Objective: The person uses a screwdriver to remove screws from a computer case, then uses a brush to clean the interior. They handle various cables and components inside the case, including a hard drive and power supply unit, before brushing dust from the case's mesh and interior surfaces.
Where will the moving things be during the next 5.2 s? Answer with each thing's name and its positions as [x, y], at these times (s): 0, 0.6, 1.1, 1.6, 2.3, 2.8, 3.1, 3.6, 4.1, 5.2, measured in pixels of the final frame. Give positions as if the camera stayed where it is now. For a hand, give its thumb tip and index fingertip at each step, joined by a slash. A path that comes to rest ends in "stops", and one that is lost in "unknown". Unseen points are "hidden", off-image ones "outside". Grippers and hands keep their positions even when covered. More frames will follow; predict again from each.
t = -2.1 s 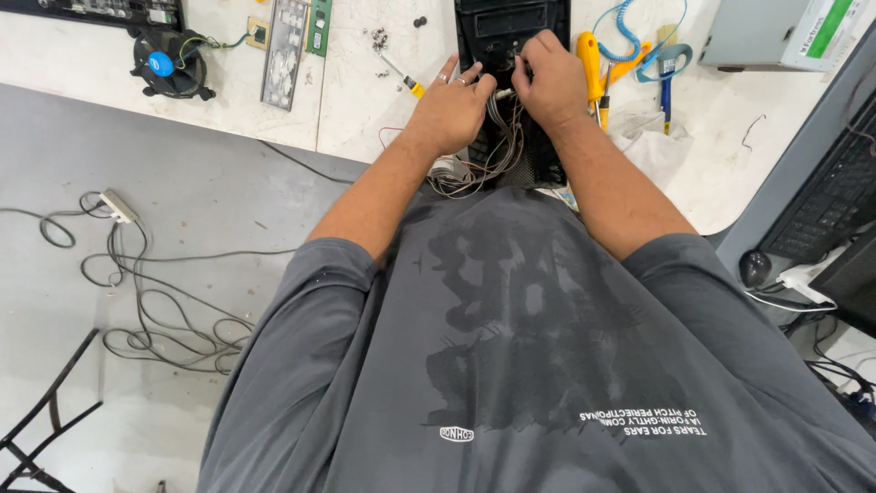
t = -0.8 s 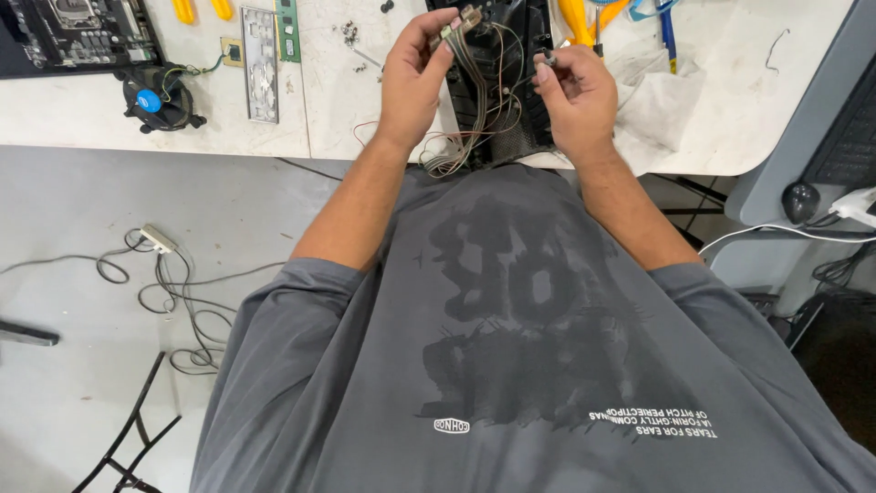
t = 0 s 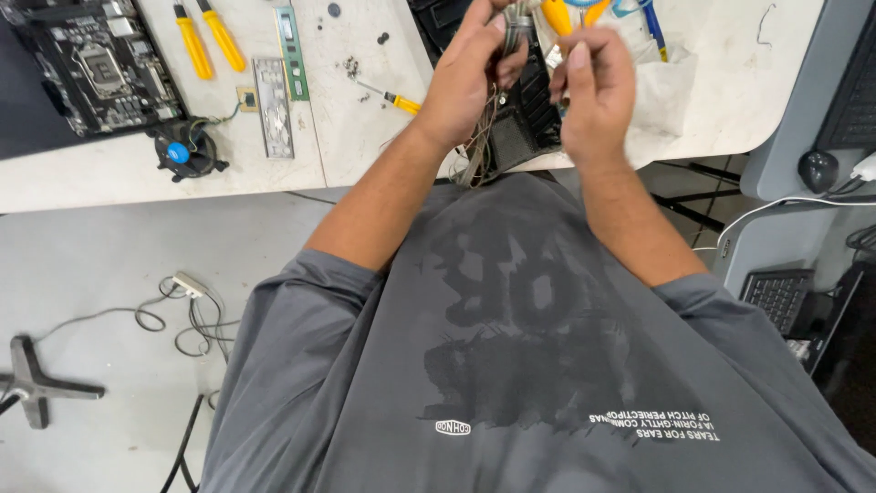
USB/audio port board with ribbon cable: [519, 16] outside outside [486, 96] [487, 42] [367, 66] [335, 86] [374, 49] [479, 51] [487, 89]
small switch with thin dark wire: [563, 101] [510, 137] [571, 126] [614, 124] [625, 115] [636, 104] [664, 94] outside [830, 30] outside
left hand: [504, 23]/[525, 17] outside outside [460, 16]/[475, 49] [506, 51]/[497, 13] [390, 76]/[364, 34] [364, 101]/[335, 56] [408, 66]/[364, 9] [493, 89]/[477, 25] [503, 122]/[490, 67]
right hand: [569, 59]/[557, 54] [508, 115]/[512, 123] [594, 97]/[591, 100] [630, 85]/[631, 87] [625, 76]/[615, 93] [644, 76]/[642, 81] [706, 51]/[680, 62] outside outside outside

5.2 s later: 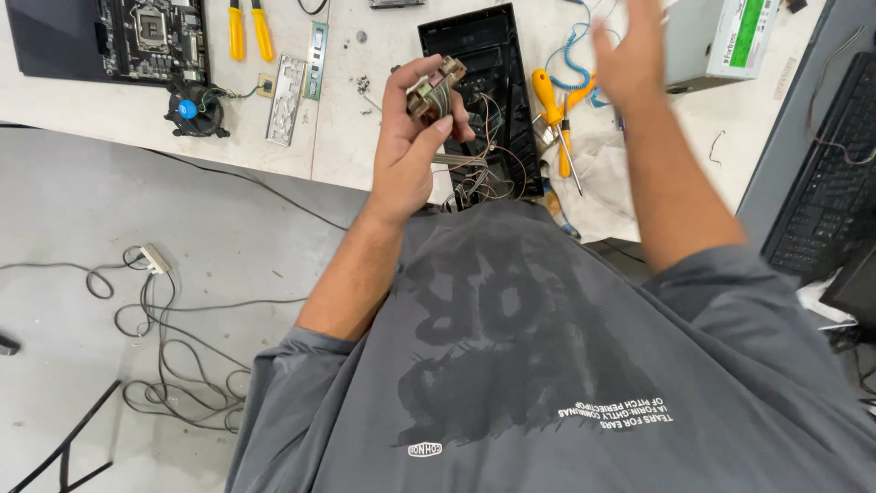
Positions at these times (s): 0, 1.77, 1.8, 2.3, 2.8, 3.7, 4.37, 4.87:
USB/audio port board with ribbon cable: [434, 86] [529, 128] [525, 121] [531, 110] [534, 100] [610, 113] [559, 108] [688, 82]
left hand: [444, 120]/[438, 67] [461, 170]/[441, 162] [462, 170]/[439, 162] [446, 152]/[425, 164] [431, 130]/[435, 172] [522, 143]/[515, 155] [438, 96]/[441, 109] [442, 96]/[429, 113]
right hand: [598, 18]/outside [693, 133]/[653, 87] [693, 133]/[653, 87] [755, 125]/[668, 91] [787, 142]/[723, 92] [783, 156]/[706, 134] [800, 135]/[731, 129] [834, 122]/[755, 124]

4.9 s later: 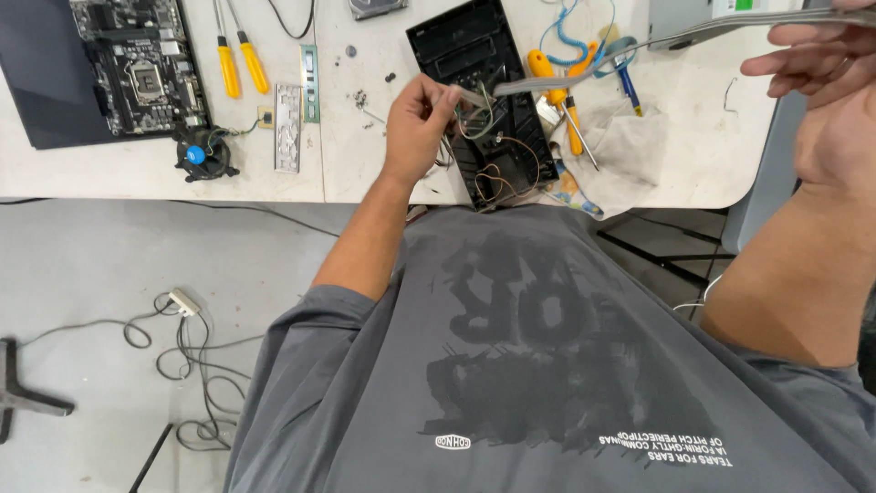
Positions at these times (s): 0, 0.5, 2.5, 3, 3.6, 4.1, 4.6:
black computer case front panel: [482, 104] [482, 104] [482, 104] [482, 104] [501, 100] [511, 115] [514, 106]
USB/audio port board with ribbon cable: [712, 25] [508, 92] hidden hidden [758, 39] hidden hidden
left hand: [452, 90]/[439, 109] [400, 74]/[428, 108] [443, 112]/[477, 70] [462, 109]/[471, 80] [494, 142]/[476, 138] [517, 167]/[498, 122] [533, 190]/[535, 183]
right hand: outside/[787, 56] outside/[860, 8] unknown

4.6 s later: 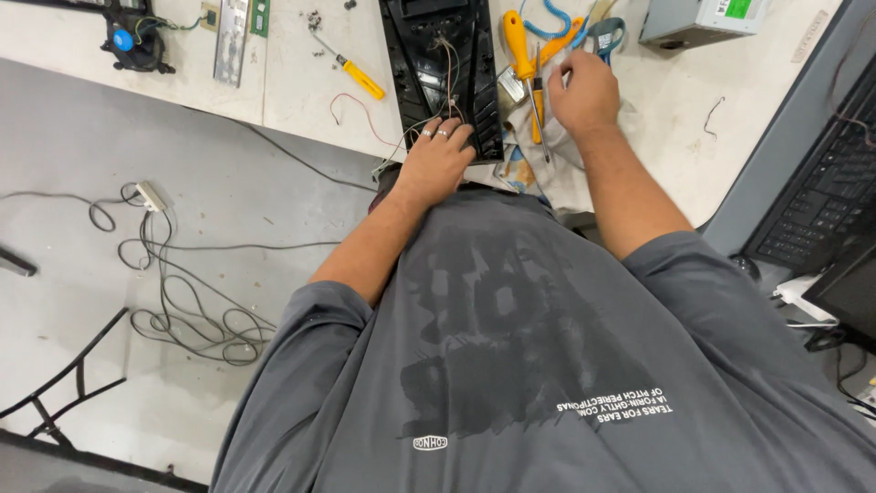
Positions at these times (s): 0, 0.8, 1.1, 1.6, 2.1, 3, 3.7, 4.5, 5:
black computer case front panel: [442, 62] [430, 73] [427, 72] [423, 77] [423, 77] [419, 73] [415, 62] stops
large yellow-handled screwdriver: [517, 45] [532, 85] [470, 88] [443, 84] [433, 81] [434, 90] [423, 83] [432, 85] [415, 85]
left hand: [462, 163]/[467, 156] [439, 120]/[426, 101] [429, 107]/[428, 101] [431, 105]/[427, 97] [435, 101]/[429, 100] [433, 99]/[428, 101] [434, 98]/[431, 101] [434, 99]/[429, 96] [433, 99]/[435, 87]
right hand: [559, 68]/[562, 74] [511, 73]/[536, 77] [456, 81]/[476, 74] [428, 77]/[451, 72] [419, 73]/[440, 65] [422, 90]/[437, 77] [414, 92]/[421, 71] [429, 99]/[425, 63] [404, 98]/[408, 58]

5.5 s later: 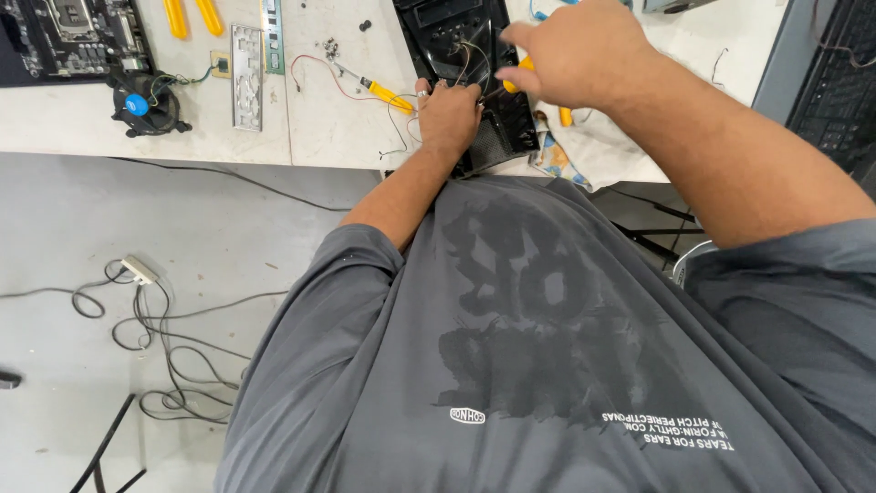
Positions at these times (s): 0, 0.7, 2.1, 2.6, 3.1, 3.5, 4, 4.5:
large yellow-handled screwdriver: [520, 74] [513, 85] [519, 86] [522, 90] [536, 80] [534, 93] [568, 83] [688, 69]
right hand: [503, 79]/[514, 43] [503, 87]/[521, 67] [509, 86]/[527, 60] [530, 108]/[514, 69] [505, 97]/[534, 58] [523, 101]/[536, 70] [594, 78]/[577, 69] [688, 74]/[687, 53]

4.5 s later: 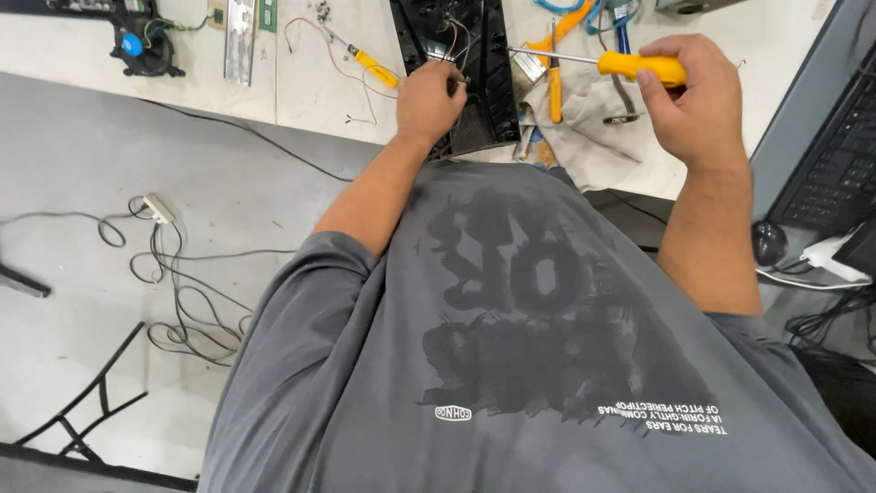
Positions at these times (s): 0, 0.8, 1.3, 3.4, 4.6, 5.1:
black computer case front panel: [456, 53] [456, 53] [456, 53] [477, 67] [441, 44] [441, 44]
large yellow-handled screwdriver: [641, 67] [600, 94] [588, 159] [654, 66] stops
small switch with thin orange and white wires: [461, 82] [461, 82] [461, 82] [461, 82] [470, 58] [481, 27]
left hand: [462, 85]/[459, 83] [347, 17]/[355, 29] outside [439, 110]/[439, 86] [424, 77]/[443, 74] [439, 56]/[457, 52]
right hand: [646, 73]/[647, 51] [598, 88]/[603, 76] [598, 155]/[594, 151] [524, 84]/[514, 93] [499, 83]/[495, 92] [526, 87]/[511, 106]

